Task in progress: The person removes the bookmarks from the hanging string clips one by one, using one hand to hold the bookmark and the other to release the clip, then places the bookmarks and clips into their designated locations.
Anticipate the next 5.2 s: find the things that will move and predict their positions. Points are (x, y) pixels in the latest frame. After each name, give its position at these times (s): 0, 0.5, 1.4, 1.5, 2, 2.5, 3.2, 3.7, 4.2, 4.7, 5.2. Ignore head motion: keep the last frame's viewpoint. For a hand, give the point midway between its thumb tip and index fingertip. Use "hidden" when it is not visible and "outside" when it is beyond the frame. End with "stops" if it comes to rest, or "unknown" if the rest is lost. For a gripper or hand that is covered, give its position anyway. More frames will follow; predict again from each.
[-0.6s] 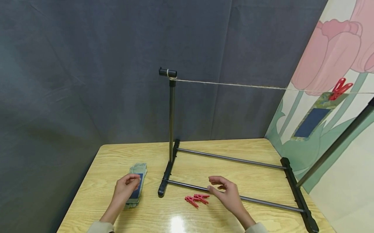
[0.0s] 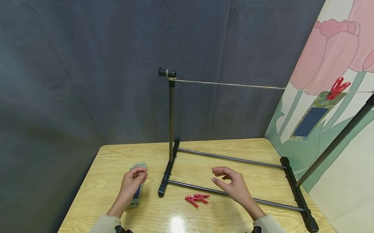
left hand: (151, 172) (159, 165) (173, 156) (175, 155) (180, 150) (187, 147) (195, 145) (202, 143) (211, 143) (217, 142) (224, 142)
right hand: (217, 175) (222, 166) (233, 152) (234, 150) (243, 145) (252, 138) (258, 134) (264, 126) (276, 119) (289, 108) (299, 103)

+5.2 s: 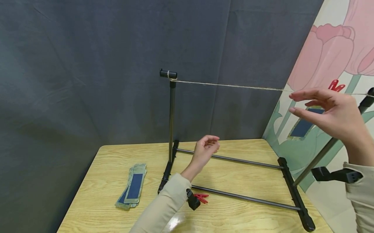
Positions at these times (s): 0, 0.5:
right hand: (296, 104) (302, 100)

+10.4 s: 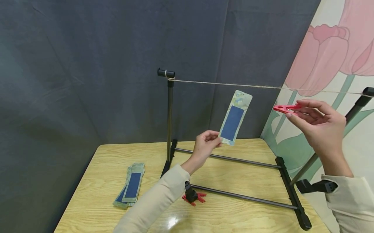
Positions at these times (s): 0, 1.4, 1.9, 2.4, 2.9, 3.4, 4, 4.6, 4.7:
blue and green bookmark: (235, 118) (216, 125) (211, 126) (205, 128) (198, 130) (192, 134) (182, 138) (179, 143) (178, 143)
red clothespin: (286, 109) (267, 125) (260, 128) (250, 135) (243, 142) (236, 147) (227, 152) (222, 155) (222, 156)
left hand: (226, 137) (209, 145) (204, 145) (198, 148) (192, 151) (186, 153) (178, 158) (175, 163) (174, 163)
right hand: (298, 110) (276, 127) (270, 130) (260, 138) (252, 144) (246, 148) (236, 153) (232, 156) (231, 157)

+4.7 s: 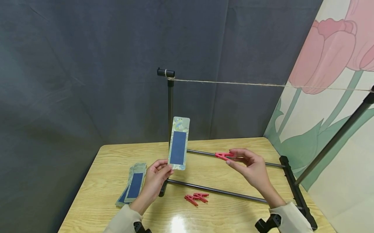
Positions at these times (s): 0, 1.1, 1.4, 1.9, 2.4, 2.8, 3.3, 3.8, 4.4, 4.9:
blue and green bookmark: (179, 144) (169, 150) (165, 153) (158, 157) (152, 162) (148, 166) (146, 169) (143, 171) (141, 175) (138, 178)
red clothespin: (224, 156) (220, 160) (218, 162) (217, 166) (214, 171) (213, 175) (212, 178) (210, 182) (208, 187) (207, 190)
left hand: (175, 164) (166, 170) (163, 173) (156, 177) (150, 182) (146, 186) (144, 188) (142, 190) (140, 193) (137, 196)
right hand: (234, 157) (230, 161) (228, 163) (227, 167) (223, 172) (222, 175) (220, 179) (219, 182) (216, 187) (215, 190)

